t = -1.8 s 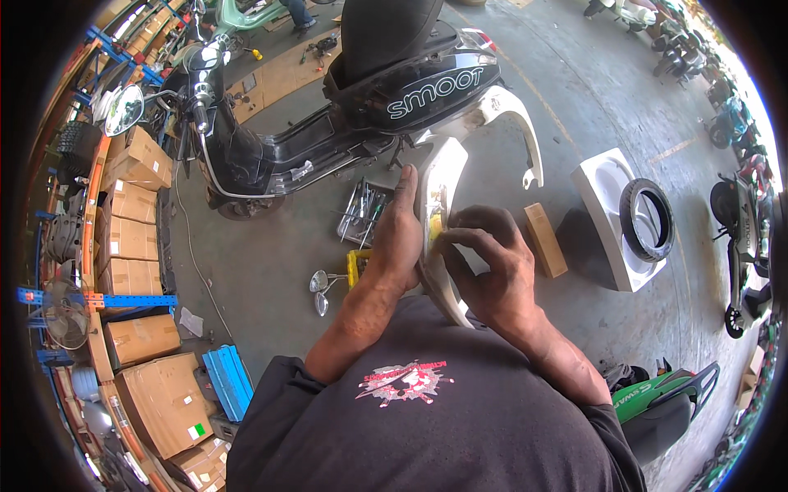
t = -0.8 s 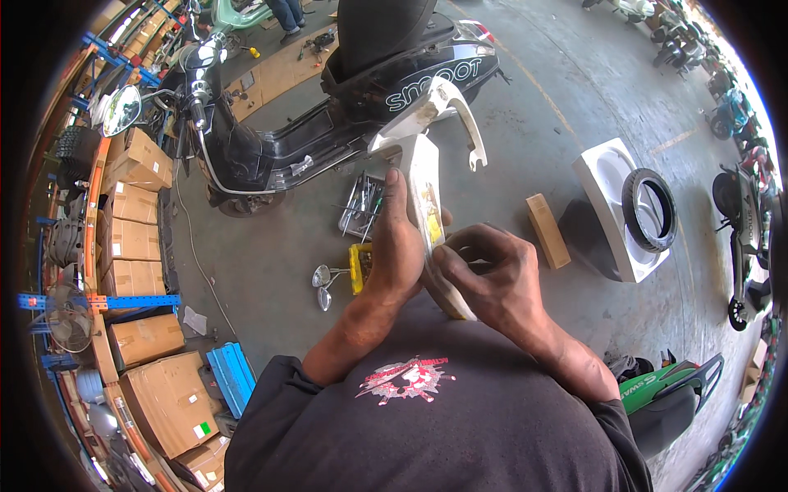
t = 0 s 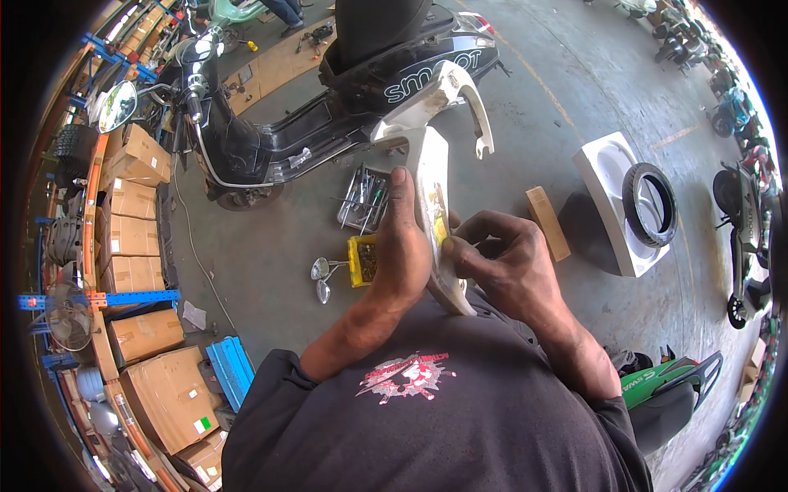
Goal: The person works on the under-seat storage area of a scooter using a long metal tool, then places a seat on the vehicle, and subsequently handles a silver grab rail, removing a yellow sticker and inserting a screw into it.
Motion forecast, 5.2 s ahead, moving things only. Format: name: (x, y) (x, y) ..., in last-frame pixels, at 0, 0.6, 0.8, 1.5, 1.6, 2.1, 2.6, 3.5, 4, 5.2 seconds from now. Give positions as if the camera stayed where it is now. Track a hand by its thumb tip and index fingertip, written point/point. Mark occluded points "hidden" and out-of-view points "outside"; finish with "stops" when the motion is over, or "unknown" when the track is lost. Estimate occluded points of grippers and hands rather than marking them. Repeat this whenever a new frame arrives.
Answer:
silver grab rail: (427, 148) (423, 144) (425, 143) (431, 140) (432, 138) (441, 137) (441, 135) (597, 125) (606, 81) (558, 9)
left hand: (392, 173)/(441, 176) (385, 171)/(435, 168) (388, 168)/(436, 164) (387, 167)/(435, 160) (393, 165)/(437, 158) (398, 161)/(441, 154) (395, 154)/(444, 164) (562, 133)/(554, 115) (543, 71)/(538, 101) (564, 11)/(551, 21)
right hand: (456, 247)/(461, 244) (451, 245)/(457, 227) (450, 245)/(455, 233) (454, 240)/(454, 224) (454, 231)/(453, 216) (463, 228)/(457, 219) (515, 170)/(509, 153) (606, 142)/(608, 129) (611, 97)/(603, 84) outside/(552, 4)

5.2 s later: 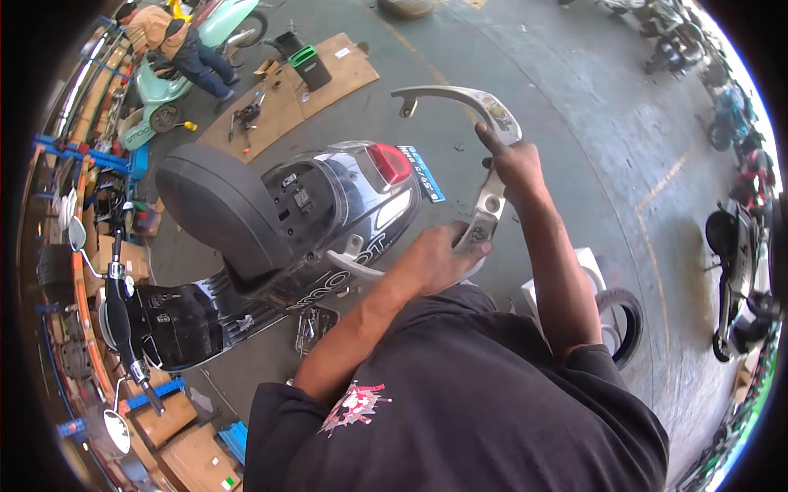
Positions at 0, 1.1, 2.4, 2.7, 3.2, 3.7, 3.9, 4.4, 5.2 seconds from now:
silver grab rail: (491, 200) (455, 115) (390, 105) (391, 99) (397, 95) (406, 95) (405, 94) (401, 94) (381, 79)
left hand: (489, 243)/(470, 238) (445, 149)/(450, 171) (413, 131)/(425, 139) (422, 134)/(429, 136) (430, 116)/(433, 126) (423, 109)/(429, 117) (429, 129)/(435, 131) (434, 106)/(426, 119) (448, 137)/(441, 126)
right hand: (479, 127)/(491, 151) (427, 57)/(436, 66) (352, 72)/(366, 81) (353, 67)/(367, 77) (354, 58)/(366, 62) (357, 54)/(369, 59) (355, 56)/(367, 62) (356, 56)/(374, 58) (393, 99)/(400, 48)

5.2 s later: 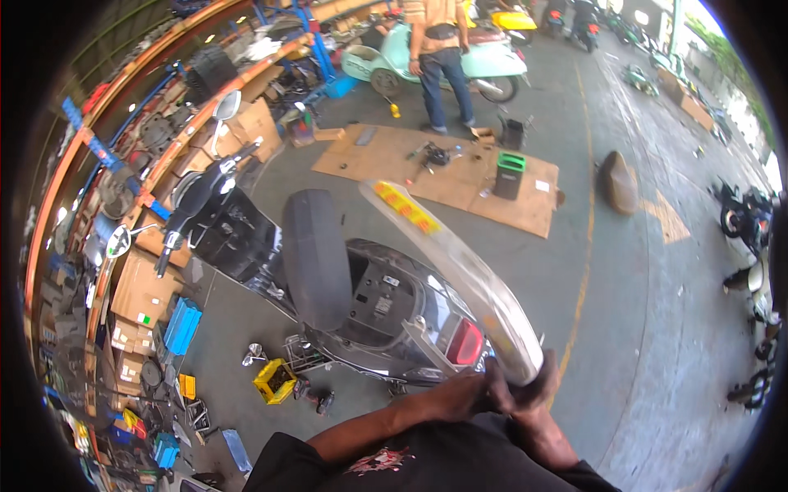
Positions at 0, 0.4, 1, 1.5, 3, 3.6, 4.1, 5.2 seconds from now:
silver grab rail: (505, 326) (496, 349) (459, 305) (454, 323) (454, 333) (463, 335) (471, 323) (459, 313)
yellow sticker with red circles: (406, 208) (425, 275) (474, 338) (471, 347) (468, 372) (474, 359) (470, 362) (480, 380)
left hand: (495, 404)/(503, 390) (403, 279)/(464, 272) (421, 311)/(501, 339) (444, 344)/(485, 367) (447, 357)/(502, 350) (454, 361)/(516, 355) (445, 340)/(492, 348) (406, 300)/(487, 343)
right hand: (485, 362)/(527, 347) (511, 395)/(541, 372) (491, 347)/(514, 317) (479, 364)/(494, 338) (492, 362)/(495, 346) (498, 357)/(499, 351) (487, 365)/(488, 359) (499, 395)/(498, 395)

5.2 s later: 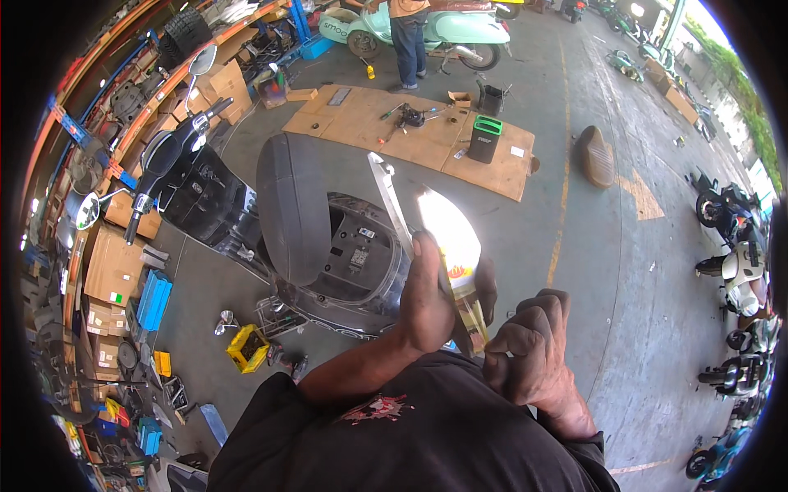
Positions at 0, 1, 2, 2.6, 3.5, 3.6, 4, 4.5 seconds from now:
silver grab rail: (453, 246) (482, 234) (510, 245) (533, 274) (531, 252) (530, 253) (524, 253) (517, 262)
yellow sticker with red circles: (474, 322) (520, 343) hidden hidden hidden hidden hidden hidden
left hand: (396, 231)/(482, 281) (428, 178)/(506, 237) (474, 204)/(528, 280) (501, 237)/(553, 294) (519, 280)/(547, 305) (519, 279)/(548, 304) (509, 266)/(548, 289) (482, 238)/(532, 288)
right hand: (494, 339)/(496, 337) (545, 384)/(562, 380) (580, 429)/(590, 424) (568, 306)/(583, 287) (541, 295)/(552, 275) (540, 295)/(550, 276) (532, 309)/(542, 297) (575, 273)/(582, 252)

